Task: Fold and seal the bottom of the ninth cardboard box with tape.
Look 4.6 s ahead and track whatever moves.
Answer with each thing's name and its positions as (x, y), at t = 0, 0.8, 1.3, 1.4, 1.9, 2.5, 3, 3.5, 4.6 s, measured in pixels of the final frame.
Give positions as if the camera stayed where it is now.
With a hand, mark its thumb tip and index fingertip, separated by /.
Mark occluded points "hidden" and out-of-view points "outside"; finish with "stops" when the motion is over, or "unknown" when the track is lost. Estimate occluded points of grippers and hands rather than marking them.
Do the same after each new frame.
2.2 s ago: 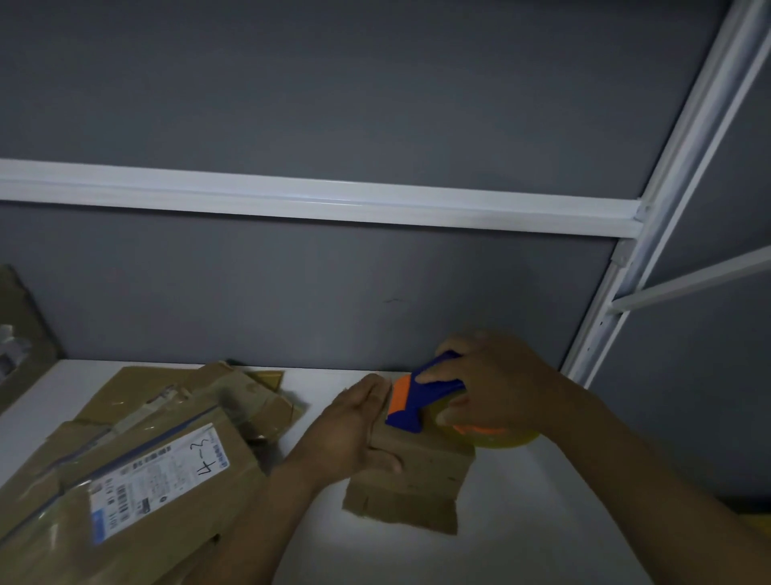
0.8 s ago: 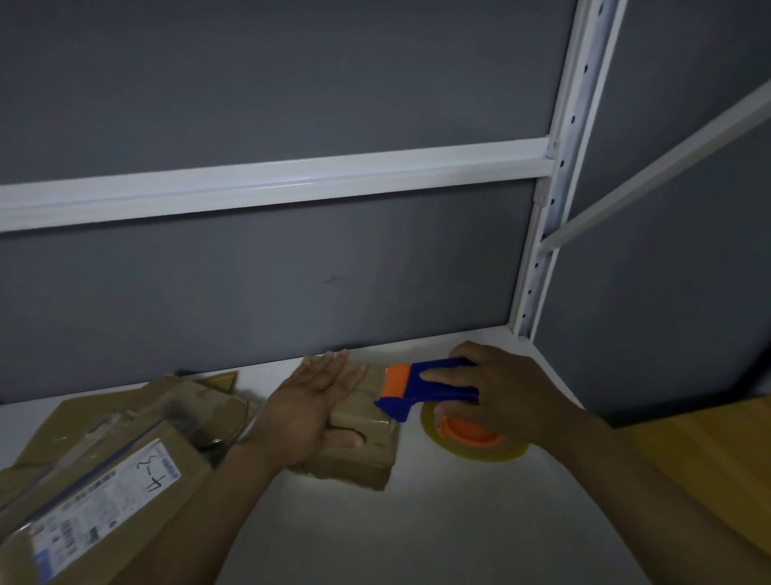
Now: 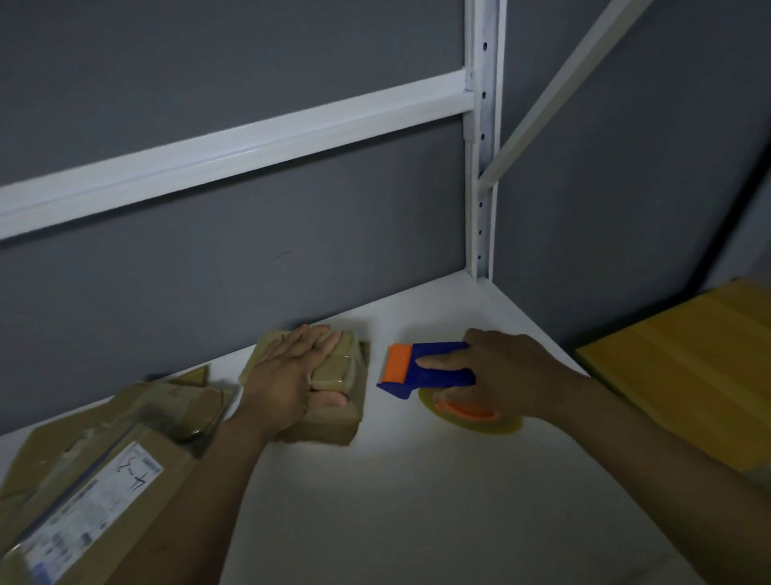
blue and orange tape dispenser with tape roll: (452, 384) (441, 383) (465, 387) (470, 386) (470, 386) (470, 386) (470, 386) (470, 386) (394, 346)
small cardboard box with yellow label: (310, 386) (311, 403) (315, 411) (315, 410) (311, 408) (307, 409) (296, 416) (322, 381) (314, 369)
left hand: (345, 395)/(324, 325) (354, 406)/(325, 334) (345, 411)/(322, 333) (344, 412)/(325, 334) (343, 410)/(325, 333) (345, 406)/(316, 329) (297, 426)/(270, 356) (317, 401)/(304, 358) (341, 335)/(352, 322)
right hand: (434, 385)/(416, 348) (410, 361)/(410, 335) (455, 342)/(459, 353) (421, 340)/(416, 333) (358, 368)/(359, 358) (352, 366)/(349, 361) (311, 396)/(308, 370) (384, 352)/(372, 314) (393, 340)/(381, 268)

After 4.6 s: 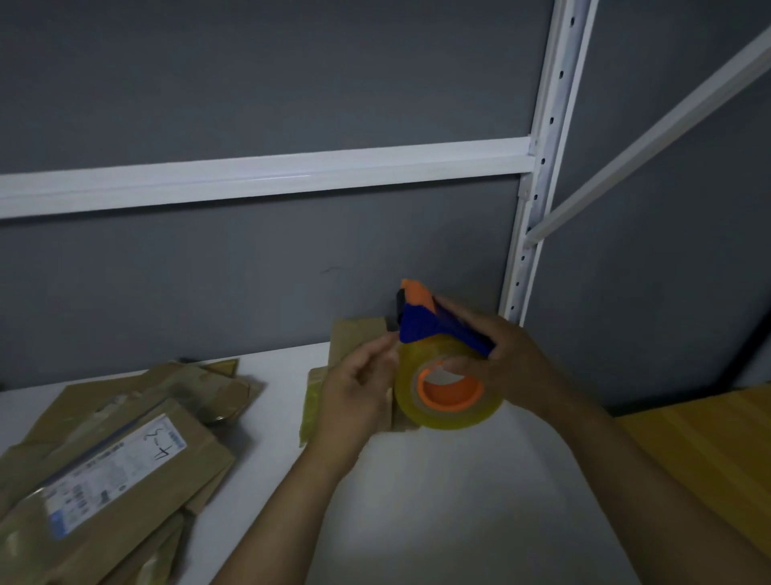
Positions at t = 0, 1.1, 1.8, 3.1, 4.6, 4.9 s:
blue and orange tape dispenser with tape roll: (443, 365) (438, 381) (423, 381) (441, 401) (474, 408) (474, 408)
small cardboard box with yellow label: (355, 374) (355, 374) (348, 371) (343, 366) (338, 361) (336, 360)
left hand: (389, 349)/(400, 339) (312, 381)/(317, 396) (357, 402)/(335, 353) (362, 421)/(349, 354) (357, 423)/(348, 348) (362, 414)/(350, 346)
right hand: (438, 363)/(439, 294) (426, 393)/(402, 336) (418, 409)/(400, 359) (417, 402)/(400, 358) (356, 390)/(357, 386) (357, 354)/(362, 335)

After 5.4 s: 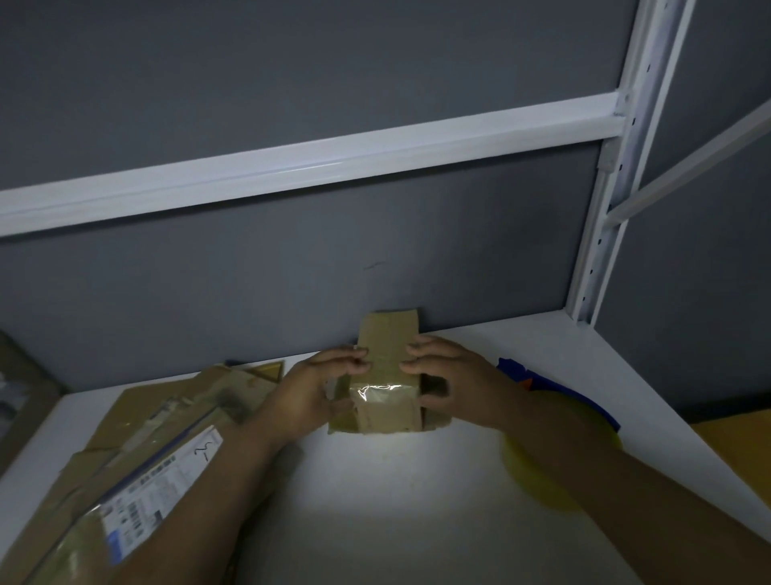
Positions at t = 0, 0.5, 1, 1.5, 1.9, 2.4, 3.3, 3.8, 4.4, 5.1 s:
blue and orange tape dispenser with tape roll: (559, 431) (559, 431) (559, 431) (559, 431) (559, 431) (559, 431) (465, 358) (495, 365) (498, 383) (483, 377)
small cardboard box with yellow label: (388, 375) (383, 374) (382, 372) (384, 400) (382, 390) (418, 386) (431, 431) (431, 431) (431, 431) (412, 371)
left hand: (360, 405)/(371, 363) (381, 386)/(365, 369) (370, 391)/(371, 367) (377, 359)/(366, 325) (384, 389)/(351, 339) (424, 406)/(411, 382) (433, 374)/(427, 336) (399, 337)/(405, 355) (358, 382)/(365, 396) (397, 386)/(372, 345)
right hand: (416, 397)/(401, 356) (392, 375)/(405, 362) (408, 383)/(396, 364) (427, 380)/(413, 368) (417, 382)/(423, 373) (518, 385)/(520, 338) (472, 355)/(461, 285) (502, 372)/(485, 308) (497, 390)/(473, 339) (478, 386)/(453, 334)

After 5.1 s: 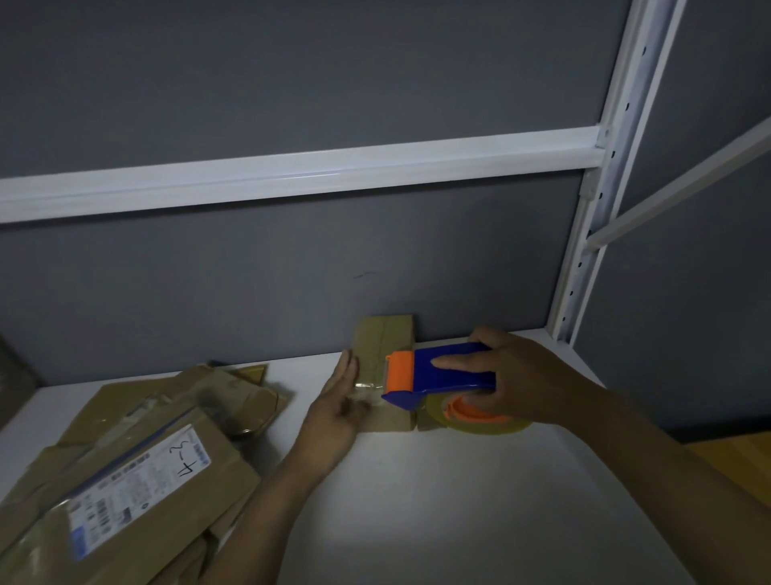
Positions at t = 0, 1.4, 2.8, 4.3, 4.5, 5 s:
blue and orange tape dispenser with tape roll: (458, 387) (472, 402) (517, 421) stops
small cardboard box with yellow label: (382, 374) (400, 357) (373, 364) (352, 370) (348, 384) (368, 414)
left hand: (376, 393)/(354, 352) (378, 425)/(370, 352) (346, 408)/(363, 346) (357, 382)/(360, 359) (354, 385)/(352, 324) (388, 426)/(340, 389)
right hand: (453, 396)/(433, 345) (460, 402)/(441, 360) (397, 388)/(378, 348) (383, 384)/(382, 364) (403, 386)/(390, 371) (397, 391)/(371, 360)

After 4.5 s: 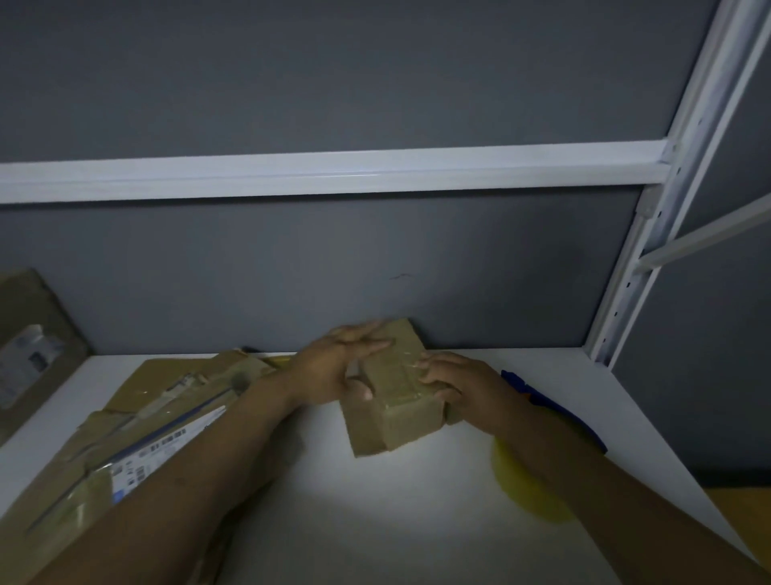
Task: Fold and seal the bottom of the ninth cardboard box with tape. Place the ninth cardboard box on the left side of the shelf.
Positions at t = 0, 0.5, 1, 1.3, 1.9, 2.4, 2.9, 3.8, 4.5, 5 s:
small cardboard box with yellow label: (395, 388) (408, 434) (408, 421) (405, 422) (417, 398) (409, 366) (415, 427) (426, 431) (268, 389) outside
left hand: (386, 387)/(387, 326) (418, 432)/(371, 389) (426, 420)/(347, 351) (413, 424)/(365, 376) (385, 436)/(363, 377) (375, 421)/(369, 390) (363, 404)/(354, 399) (398, 455)/(369, 390) (172, 433)/(181, 421) outside
right hand: (434, 393)/(421, 376) (432, 398)/(405, 364) (427, 374)/(444, 343) (443, 373)/(437, 384) (456, 408)/(468, 396) (454, 409)/(478, 364) (466, 390)/(472, 390) (467, 433)/(472, 372) (296, 404)/(304, 355) outside

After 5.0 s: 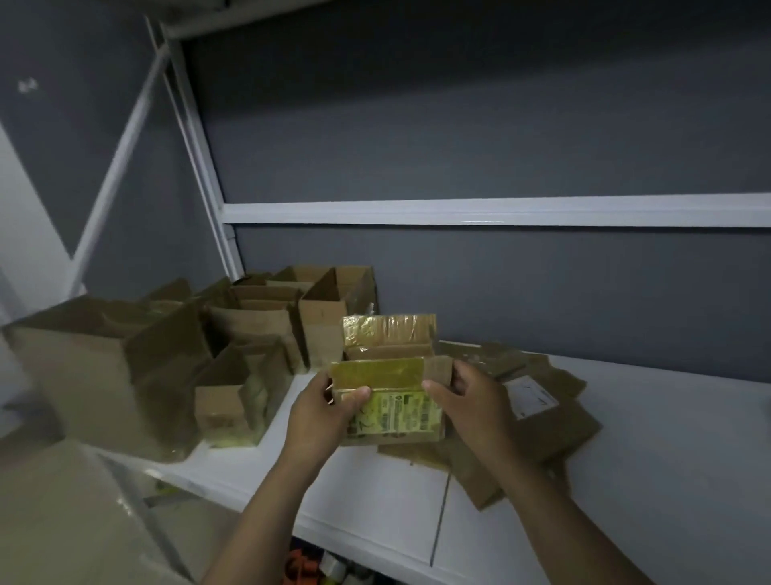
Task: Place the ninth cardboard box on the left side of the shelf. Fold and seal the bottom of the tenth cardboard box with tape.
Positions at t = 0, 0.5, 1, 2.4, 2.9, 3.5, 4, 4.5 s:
small cardboard box with yellow label: (389, 382) (334, 370) (321, 370) (316, 372) (316, 372) hidden hidden hidden
cardboard box with blue stripe and white 4-3 label: (524, 425) (524, 425) (524, 425) (498, 435) (635, 390) (752, 423) (736, 406) (753, 409)
left hand: (366, 387)/(360, 374) (308, 372)/(300, 349) (290, 362)/(286, 338) (479, 395)/(464, 400) (629, 352)/(641, 369) (740, 378)/(754, 371) (669, 359)/(638, 309) (737, 374)/(691, 347)
right hand: (425, 382)/(425, 374) (345, 373)/(357, 358) (327, 364)/(334, 361) (531, 458)/(531, 415) (670, 323)/(666, 326) outside/(762, 367) outside/(754, 366) outside

